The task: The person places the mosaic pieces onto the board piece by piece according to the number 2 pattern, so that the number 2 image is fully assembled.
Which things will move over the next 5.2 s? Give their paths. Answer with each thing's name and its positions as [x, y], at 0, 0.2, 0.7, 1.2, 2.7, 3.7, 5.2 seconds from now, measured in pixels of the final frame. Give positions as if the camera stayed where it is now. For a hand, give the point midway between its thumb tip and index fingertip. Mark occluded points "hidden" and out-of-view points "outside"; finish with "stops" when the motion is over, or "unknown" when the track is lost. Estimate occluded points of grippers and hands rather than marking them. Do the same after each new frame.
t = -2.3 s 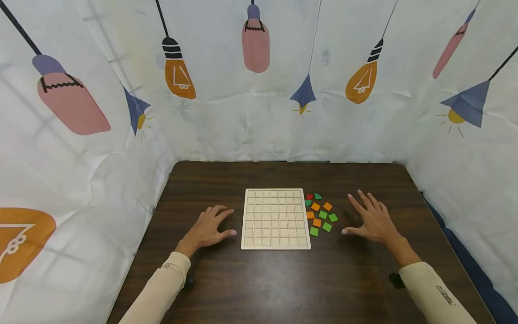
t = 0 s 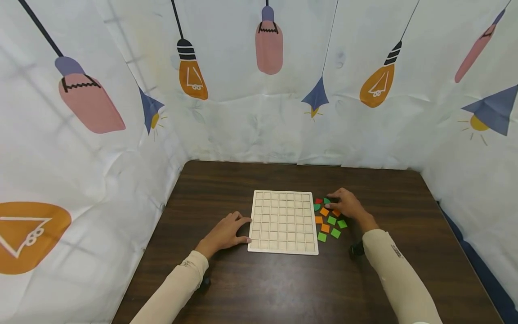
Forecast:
dark green quarter-circle tile: [326, 201] [326, 201] [327, 203] [326, 202] [325, 201] [316, 199] [290, 204]
right hand: [321, 202] [320, 204] [319, 204] [319, 204] [318, 204] [308, 202] [281, 207]

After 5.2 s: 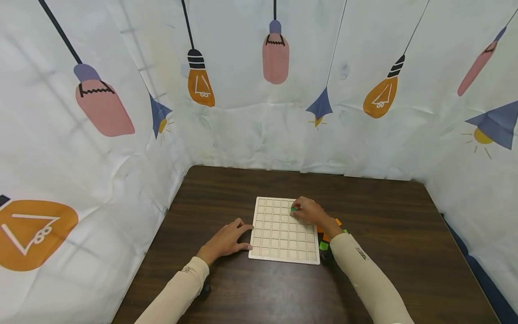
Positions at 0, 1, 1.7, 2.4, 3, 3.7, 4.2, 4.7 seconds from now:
right hand: [284, 213] [283, 213] [285, 214] [285, 215] [295, 206] [327, 218] [335, 223] [331, 224]

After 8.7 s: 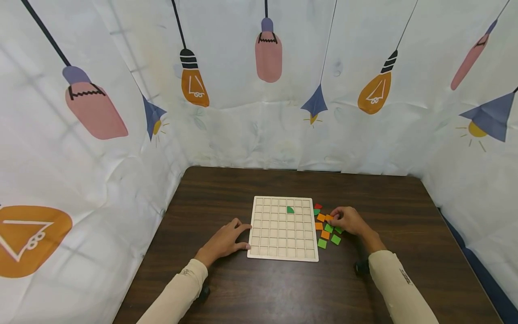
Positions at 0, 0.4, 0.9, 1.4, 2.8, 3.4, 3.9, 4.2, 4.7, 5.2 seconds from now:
orange square tile: [329, 218] [328, 218] [328, 217] [326, 217] [298, 208] [285, 207] stops
right hand: [324, 221] [324, 221] [321, 220] [320, 220] [291, 212] [278, 211] stops

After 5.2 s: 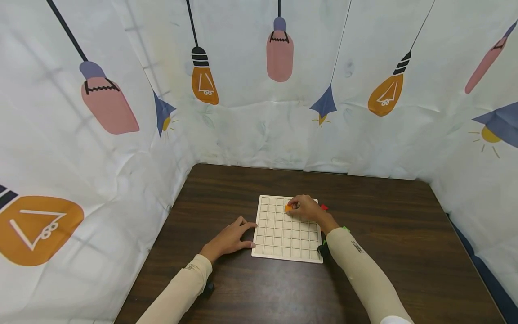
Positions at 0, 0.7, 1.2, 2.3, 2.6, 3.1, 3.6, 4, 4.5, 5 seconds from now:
right hand: [280, 211] [305, 205] [327, 221] [337, 232] stops

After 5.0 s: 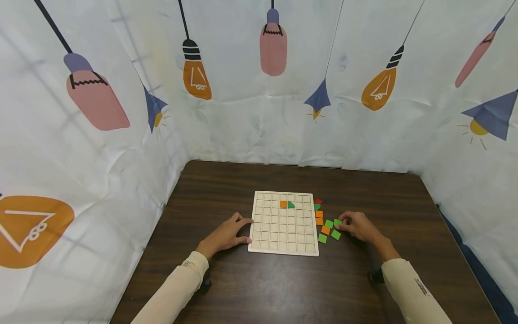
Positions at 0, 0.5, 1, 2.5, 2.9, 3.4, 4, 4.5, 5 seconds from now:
light green square tile: [338, 222] [337, 221] [329, 211] [274, 203] stops
right hand: [331, 226] [331, 224] [322, 215] [268, 207] stops

